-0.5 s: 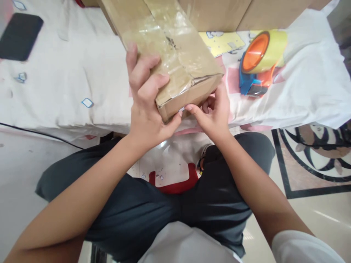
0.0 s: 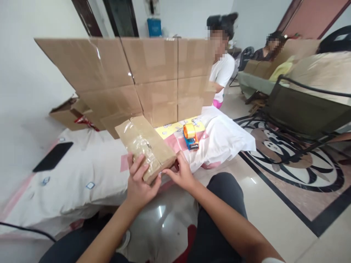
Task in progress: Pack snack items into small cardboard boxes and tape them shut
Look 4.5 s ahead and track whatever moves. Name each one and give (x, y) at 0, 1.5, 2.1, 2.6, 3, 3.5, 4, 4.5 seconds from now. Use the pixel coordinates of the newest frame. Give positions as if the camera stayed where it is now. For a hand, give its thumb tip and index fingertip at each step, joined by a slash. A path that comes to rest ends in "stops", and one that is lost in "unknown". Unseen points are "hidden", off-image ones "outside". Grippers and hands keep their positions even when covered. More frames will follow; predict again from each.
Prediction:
taped cardboard box with white sticker: (146, 146) (222, 108) stops
small cardboard box with torn flaps: (67, 115) (67, 115) (67, 115) (65, 110) (37, 114) (80, 152) (137, 147) (120, 148)
red snack packet: (84, 121) (84, 121) (84, 121) (84, 108) (64, 123) (130, 112) (109, 135) (118, 146)
left hand: (160, 174)/(151, 167) (220, 124)/(220, 113) (83, 141)/(80, 141) (64, 113)/(59, 115) (1, 119)/(16, 123) (24, 161)/(49, 157) (102, 141)/(110, 142) (99, 148)/(105, 150)
right hand: (163, 170)/(172, 164) (230, 131)/(232, 130) (103, 147)/(100, 148) (79, 116)/(80, 116) (55, 134)/(51, 135) (147, 108)/(141, 111) (128, 122)/(127, 124) (136, 133)/(133, 137)

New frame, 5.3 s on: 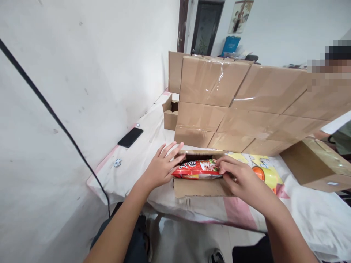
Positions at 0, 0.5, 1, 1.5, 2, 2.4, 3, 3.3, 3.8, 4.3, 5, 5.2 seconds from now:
small cardboard box with torn flaps: (202, 178) (204, 177) (206, 178) (206, 178) (208, 176) (206, 173) (207, 171) (206, 168) (206, 172) (206, 172) (204, 166) (201, 166)
left hand: (177, 166)/(187, 157) (178, 163)/(189, 166) (180, 164)/(181, 171) (180, 158)/(184, 160) (180, 159)/(184, 163) (184, 158)/(191, 149) (188, 162)/(193, 151) (187, 162)/(189, 144) (186, 159)/(185, 138) (181, 153)/(183, 137) (181, 155)/(186, 144) (184, 155)/(187, 143)
right hand: (225, 173)/(225, 179) (220, 168)/(220, 175) (210, 171)/(210, 169) (212, 163)/(210, 164) (246, 164)/(238, 163) (233, 169)/(230, 160) (223, 158)/(235, 162) (225, 149)/(234, 163) (233, 157)/(226, 155) (244, 157)/(231, 153) (230, 165)/(234, 145) (220, 159)/(226, 147)

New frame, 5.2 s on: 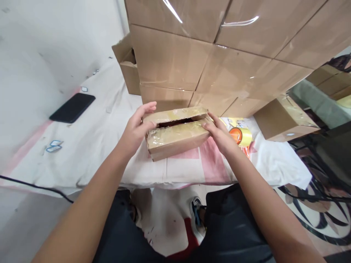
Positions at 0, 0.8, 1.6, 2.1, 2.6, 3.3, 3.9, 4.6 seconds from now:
orange and blue tape dispenser: (241, 140) (241, 140) (231, 150) hidden hidden (235, 151) (238, 155) (242, 157)
small cardboard box with torn flaps: (178, 134) (181, 133) (183, 133) (185, 137) (188, 137) (193, 141) stops
left hand: (154, 123)/(157, 105) (171, 146)/(175, 133) (185, 144)/(183, 128) (180, 146)/(186, 128) (181, 147)/(185, 130) (203, 166)/(201, 155) (231, 163)/(232, 147) (234, 168)/(234, 165)
right hand: (201, 123)/(208, 110) (255, 126)/(258, 128) (230, 149)/(225, 147) unknown

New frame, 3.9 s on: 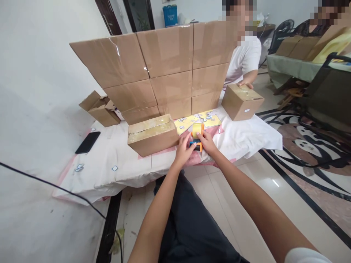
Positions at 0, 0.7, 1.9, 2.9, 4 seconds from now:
left hand: (195, 145)/(191, 133) (196, 147)/(197, 145) (201, 149)/(200, 148) (199, 146)/(196, 143) (199, 146)/(198, 145)

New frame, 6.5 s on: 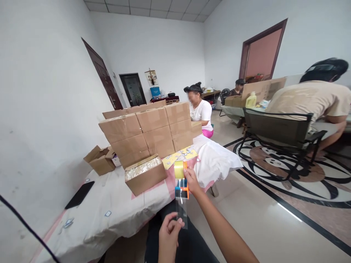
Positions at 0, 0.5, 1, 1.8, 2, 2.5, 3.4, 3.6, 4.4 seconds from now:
orange and blue tape dispenser: (181, 179) (179, 190) (172, 200) (173, 183) (169, 181) (174, 186) (173, 187) (175, 186) (181, 185)
strip of clear tape: (182, 215) (174, 228) (164, 240) (148, 216) (151, 210) (165, 213) (166, 212) (168, 210) (172, 208)
left hand: (181, 217)/(178, 215) (173, 232)/(173, 232) (165, 231)/(162, 246) (139, 218)/(141, 218) (152, 208)/(150, 201) (166, 201)/(170, 211) (173, 205)/(172, 213) (175, 204)/(173, 213) (178, 204)/(175, 214)
right hand: (183, 169)/(185, 177) (182, 179)/(179, 183) (177, 185)/(175, 189) (179, 171)/(175, 170) (176, 172)/(172, 174) (179, 171)/(175, 175) (178, 172)/(173, 175) (180, 171)/(175, 176) (185, 171)/(182, 174)

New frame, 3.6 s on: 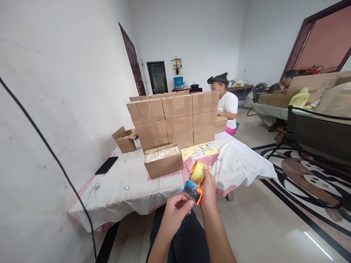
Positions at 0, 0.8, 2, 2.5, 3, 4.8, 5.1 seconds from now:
orange and blue tape dispenser: (196, 181) (202, 181) (198, 183) (188, 176) (186, 175) (213, 203) (208, 159)
strip of clear tape: (186, 204) (190, 202) (188, 214) (191, 204) (175, 211) (147, 242) (140, 252)
left hand: (194, 200)/(190, 209) (197, 201)/(192, 210) (186, 205)/(188, 216) (192, 211)/(197, 213) (177, 210)/(181, 215) (157, 235)/(154, 259) (141, 238)/(141, 250)
right hand: (203, 166)/(197, 170) (209, 167)/(203, 170) (206, 170)/(199, 175) (202, 166)/(196, 170) (190, 166)/(192, 177) (218, 180)/(215, 184) (210, 149)/(209, 155)

